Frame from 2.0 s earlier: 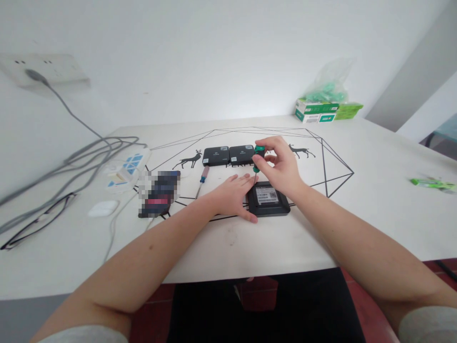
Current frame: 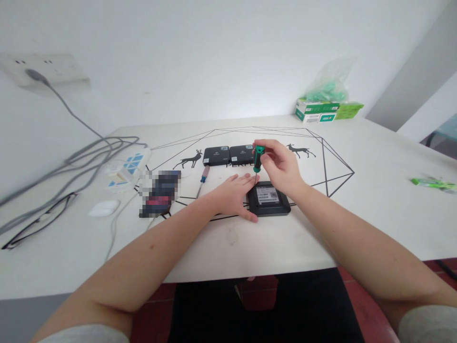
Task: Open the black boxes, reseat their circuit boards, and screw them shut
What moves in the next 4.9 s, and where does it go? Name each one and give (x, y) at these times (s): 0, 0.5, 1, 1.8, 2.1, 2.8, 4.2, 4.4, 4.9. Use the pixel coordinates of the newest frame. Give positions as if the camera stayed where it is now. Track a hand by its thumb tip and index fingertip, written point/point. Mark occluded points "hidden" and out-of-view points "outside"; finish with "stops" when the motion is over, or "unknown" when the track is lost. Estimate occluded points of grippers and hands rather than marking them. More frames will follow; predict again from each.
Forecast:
right hand: (261, 156)/(253, 144) (259, 156)/(254, 149) (259, 155)/(259, 148) (249, 162)/(254, 146) (261, 159)/(254, 143) stops

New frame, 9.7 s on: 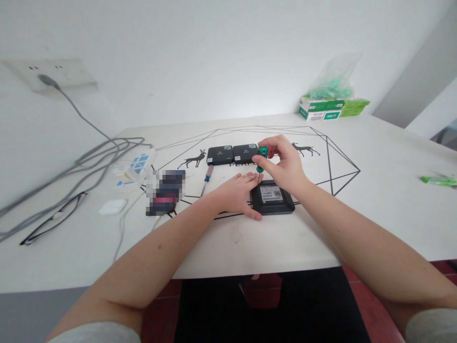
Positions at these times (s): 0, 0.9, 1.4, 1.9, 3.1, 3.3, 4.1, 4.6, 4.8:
black box with large white label: (273, 198) (272, 198) (272, 197) (270, 192) (269, 192) stops
left hand: (262, 222)/(264, 176) (262, 222)/(264, 176) (264, 218)/(261, 176) (264, 210)/(267, 177) (264, 205)/(270, 189) (264, 205)/(270, 189) (261, 199)/(267, 185) (261, 200)/(267, 184) unknown
right hand: (255, 158)/(258, 148) (255, 159)/(259, 146) (261, 156)/(265, 142) (256, 163)/(258, 150) (253, 166)/(259, 157) (264, 158)/(258, 153) (259, 160)/(256, 148) (264, 157)/(257, 147) (258, 160)/(256, 153)

